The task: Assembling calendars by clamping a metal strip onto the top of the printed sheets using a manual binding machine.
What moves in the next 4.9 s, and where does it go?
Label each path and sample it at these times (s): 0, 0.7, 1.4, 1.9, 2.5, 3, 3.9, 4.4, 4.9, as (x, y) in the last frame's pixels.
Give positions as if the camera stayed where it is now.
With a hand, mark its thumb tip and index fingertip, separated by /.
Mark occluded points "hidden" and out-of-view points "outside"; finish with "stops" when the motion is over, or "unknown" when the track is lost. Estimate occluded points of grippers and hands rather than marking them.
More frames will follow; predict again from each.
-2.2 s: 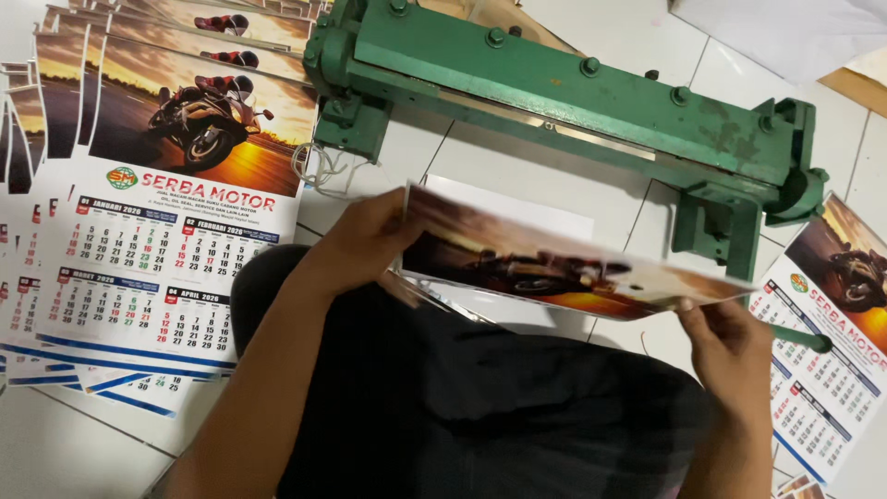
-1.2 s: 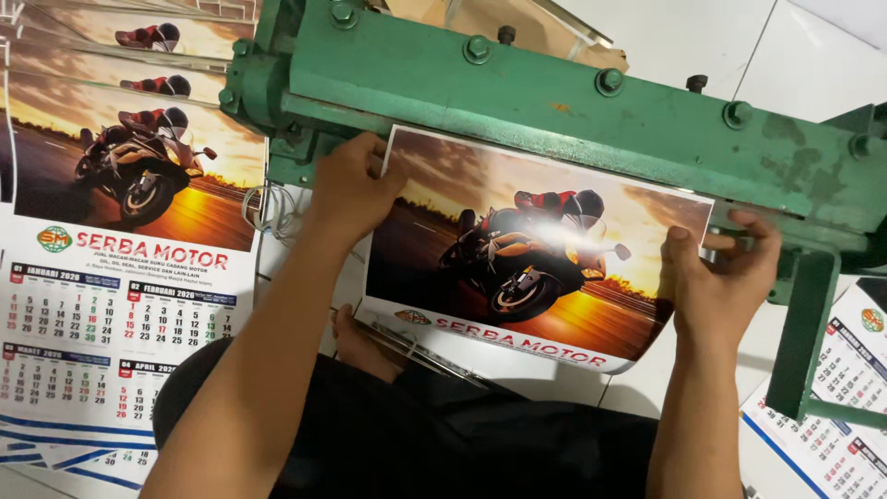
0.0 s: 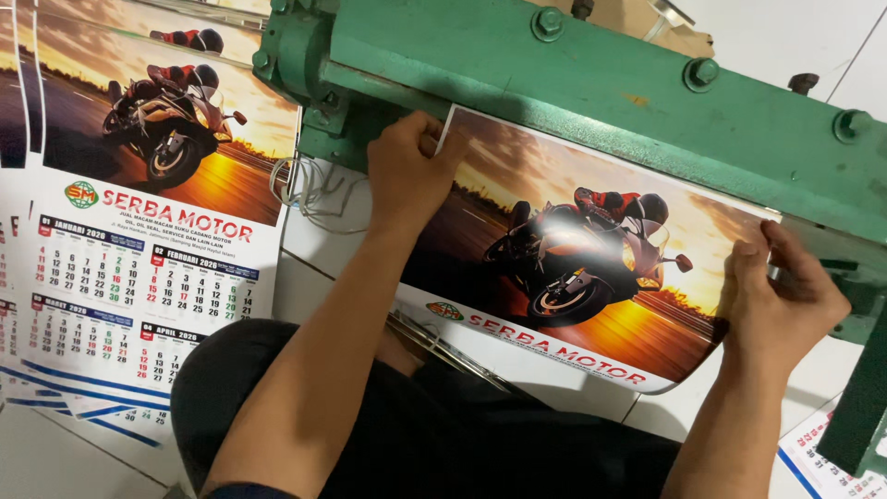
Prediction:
motorcycle calendar: (575, 261) (580, 257) (571, 254) (573, 253) (576, 252) (579, 256) (553, 255) (553, 267) (558, 264)
left hand: (464, 143)/(445, 164) (463, 141)/(445, 166) (457, 138)/(438, 170) (456, 135)/(446, 160) (462, 133)/(452, 159) (459, 133)/(446, 159) (462, 134)/(438, 156) (498, 138)/(457, 100) (641, 194)/(670, 107)
right hand: (753, 247)/(766, 234) (754, 251)/(769, 233) (754, 249)/(772, 235) (752, 248)/(802, 249) (756, 245)/(784, 235) (755, 242)/(785, 234) (660, 192)/(698, 186) (658, 188)/(684, 187) (668, 186)/(691, 191)

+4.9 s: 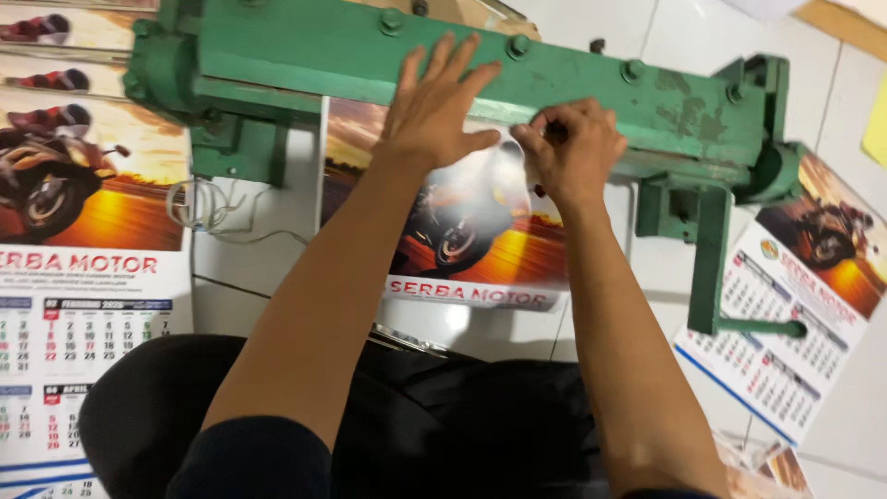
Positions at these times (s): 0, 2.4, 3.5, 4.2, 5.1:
motorcycle calendar: (450, 222) (479, 163) (460, 165) (466, 163) (469, 159)
green binding machine lever: (707, 312) hidden (702, 303) (729, 306) (768, 320)
left hand: (496, 146)/(497, 73) (487, 152)/(493, 98) (459, 205)/(482, 141) (474, 216)/(481, 134) (493, 213)/(481, 131)

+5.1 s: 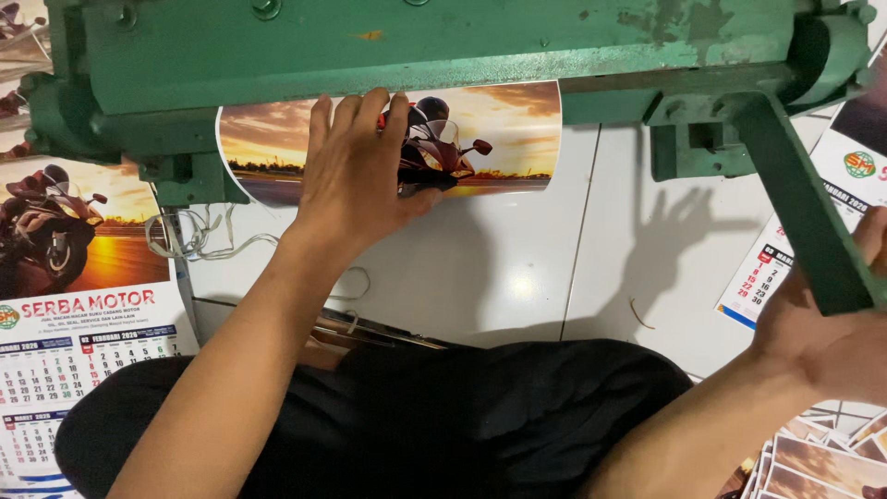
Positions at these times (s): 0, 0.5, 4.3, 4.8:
motorcycle calendar: (395, 146) (389, 141) (367, 143) (391, 152)
green binding machine lever: (838, 284) (799, 278) hidden hidden
left hand: (439, 202)/(401, 109) (434, 210)/(400, 108) (441, 207)/(399, 100) (429, 188)/(417, 116)
right hand: outside outside/(879, 259) unknown

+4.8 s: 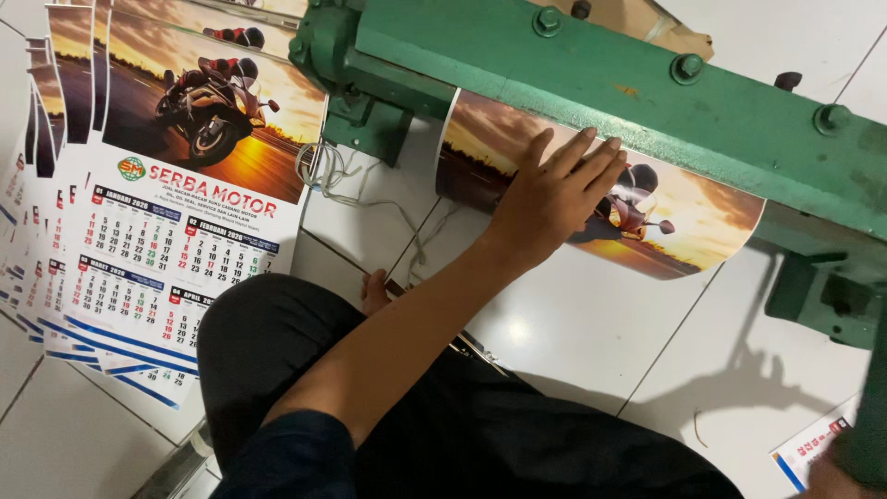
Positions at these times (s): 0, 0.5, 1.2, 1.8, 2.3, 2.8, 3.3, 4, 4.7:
motorcycle calendar: (596, 187) (585, 196) (608, 298) (536, 227) outside (189, 214) (193, 196) stops
metal binding strip: hidden (599, 145) (645, 267) hidden hidden hidden hidden hidden hidden
metal binding strip: hidden hidden hidden hidden hidden hidden hidden (454, 345) (526, 337)
left hand: (577, 226)/(620, 165) (565, 236)/(607, 175) (498, 213)/(482, 214) outside outside (240, 310)/(201, 254) (366, 289)/(368, 264) (467, 365)/(466, 356) (481, 335)/(518, 335)

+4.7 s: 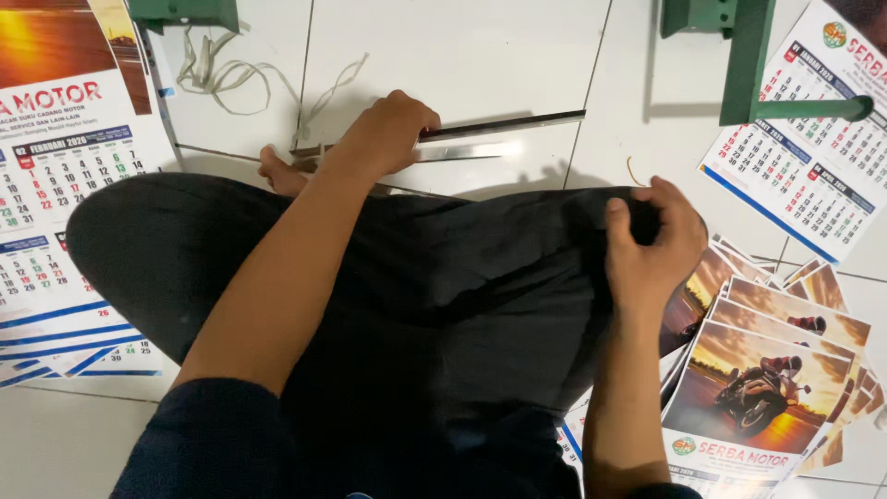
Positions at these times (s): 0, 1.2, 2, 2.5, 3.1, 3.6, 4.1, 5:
metal binding strip: (443, 134) (444, 143) (473, 135) (565, 136) outside outside outside outside
tangled white string: (236, 76) (236, 76) (236, 76) (236, 76) (236, 76) (236, 76) (236, 76) (468, 128)
left hand: (398, 148)/(437, 138) (424, 160)/(445, 161) (470, 174)/(503, 153) (521, 155)/(564, 152) (361, 7)/outside outside outside outside
right hand: (628, 213)/(642, 204) (593, 198)/(600, 208) (611, 252)/(623, 250) (626, 309)/(636, 313) (462, 152)/(466, 151) (502, 164)/(518, 111) outside (397, 124)/(412, 78)

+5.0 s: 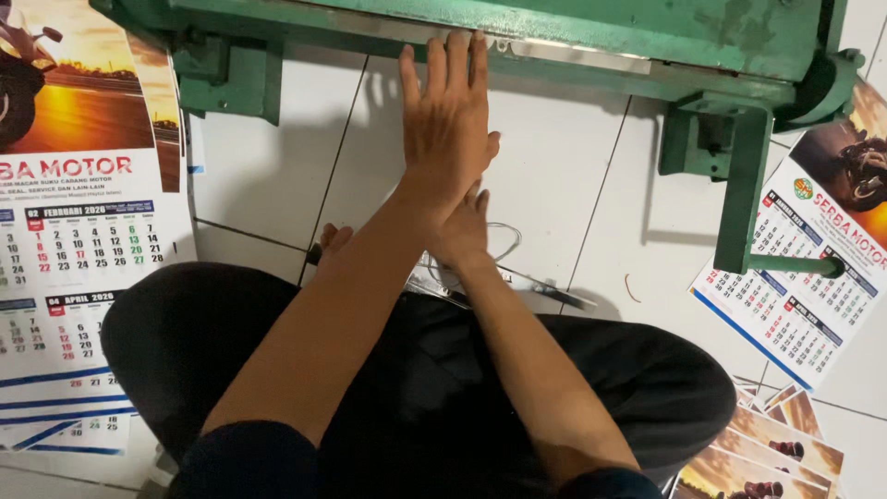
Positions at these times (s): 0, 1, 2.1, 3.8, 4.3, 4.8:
motorcycle calendar: (748, 478) (748, 478) outside hidden hidden (585, 63)
tangled white string: (492, 247) (692, 388) outside hidden hidden hidden
left hand: (496, 139)/(478, 39) (476, 306)/(479, 276) (733, 487)/(713, 468) unknown
right hand: (420, 226)/(438, 184) outside outside/(694, 498) unknown

